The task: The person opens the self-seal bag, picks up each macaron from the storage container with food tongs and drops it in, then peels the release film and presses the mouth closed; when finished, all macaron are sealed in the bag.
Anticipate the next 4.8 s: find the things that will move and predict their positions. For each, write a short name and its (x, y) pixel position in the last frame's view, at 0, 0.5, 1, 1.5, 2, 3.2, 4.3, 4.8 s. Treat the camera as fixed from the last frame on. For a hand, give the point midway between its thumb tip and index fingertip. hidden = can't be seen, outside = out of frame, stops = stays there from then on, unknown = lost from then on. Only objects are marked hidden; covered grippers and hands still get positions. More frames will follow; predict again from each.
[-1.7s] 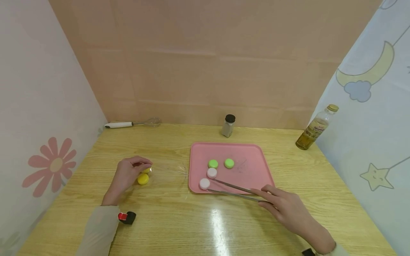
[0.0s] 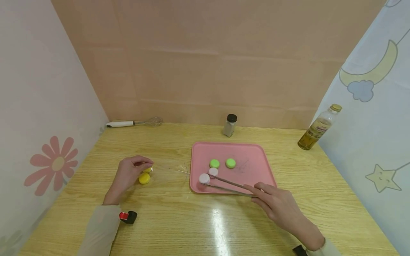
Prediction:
metal food tongs: (238, 188) (229, 182) (216, 179) (205, 178) (196, 177) (187, 178) (189, 179) (201, 180)
pale pink macaron: (204, 178) (196, 172) (183, 172) (172, 172) (163, 173) (155, 177) stops
right hand: (251, 195) (242, 188) (227, 184) (216, 183) (205, 181) (195, 182) (200, 182) (212, 184)

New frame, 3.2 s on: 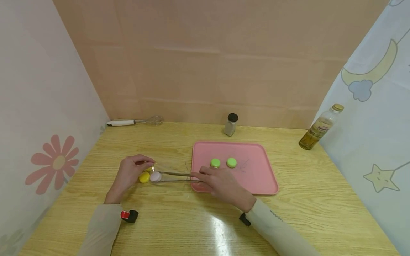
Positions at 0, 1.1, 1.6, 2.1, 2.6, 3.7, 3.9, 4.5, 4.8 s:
metal food tongs: (188, 178) (190, 178) (202, 179) (218, 181) (234, 185) (256, 191) (254, 191) (248, 187) (246, 185)
right hand: (196, 181) (201, 182) (213, 184) (230, 186) (248, 193) (267, 198) (266, 198) (260, 194) (257, 192)

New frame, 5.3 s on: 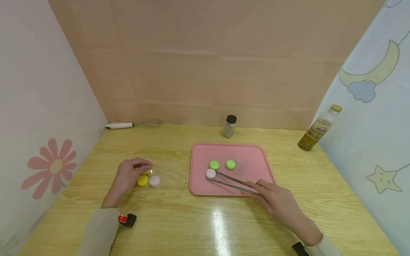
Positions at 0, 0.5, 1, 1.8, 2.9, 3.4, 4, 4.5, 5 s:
metal food tongs: (243, 186) (241, 186) (227, 187) (206, 182) (192, 175) (187, 174) (188, 175) (198, 179) (210, 183)
pale pink macaron: (211, 174) (207, 173) (193, 178) (174, 175) (161, 171) (157, 170) stops
right hand: (253, 193) (250, 192) (238, 194) (217, 187) (198, 179) (193, 178) (196, 179) (207, 184) (221, 190)

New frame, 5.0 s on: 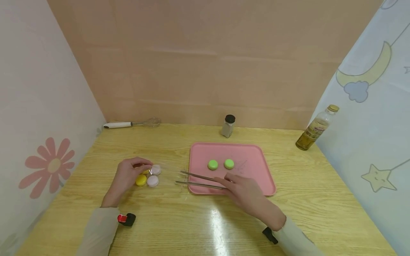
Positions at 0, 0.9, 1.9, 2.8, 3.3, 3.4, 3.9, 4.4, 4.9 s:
metal food tongs: (209, 182) (243, 191) (241, 178) (235, 179) (219, 187) (216, 187) (200, 180) (195, 177) (196, 177)
green macaron: (213, 164) (213, 164) (213, 165) (205, 167) (186, 180) (183, 180) (168, 175) (166, 172) (166, 172)
right hand: (221, 188) (253, 198) (252, 186) (245, 185) (229, 192) (224, 192) (209, 184) (203, 181) (203, 182)

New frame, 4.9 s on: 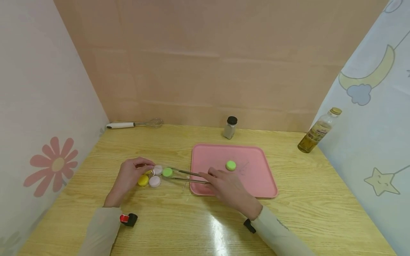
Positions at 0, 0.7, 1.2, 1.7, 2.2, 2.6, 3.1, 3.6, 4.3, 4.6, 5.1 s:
metal food tongs: (197, 178) (213, 182) (235, 186) (259, 193) (270, 192) (263, 186) (259, 182) (259, 183) (236, 190) (223, 190) (205, 188)
green macaron: (231, 166) (231, 166) (231, 166) (231, 166) (231, 166) (231, 166) (231, 165) (230, 166) (203, 178) (190, 180) (173, 182)
right hand: (205, 183) (222, 187) (245, 194) (271, 202) (281, 202) (274, 194) (269, 190) (269, 191) (247, 197) (231, 196) (213, 194)

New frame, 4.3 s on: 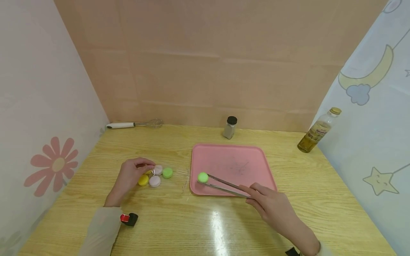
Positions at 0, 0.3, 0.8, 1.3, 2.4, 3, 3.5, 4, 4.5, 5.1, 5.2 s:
metal food tongs: (236, 189) (223, 189) (205, 187) (197, 187) (211, 188) (249, 184) (296, 176) (302, 180) (302, 182) stops
green macaron: (202, 177) (189, 179) (173, 182) (165, 183) stops
right hand: (246, 196) (231, 195) (213, 193) (205, 192) (221, 194) (262, 193) (308, 187) (313, 188) (315, 191) (311, 189) (302, 187)

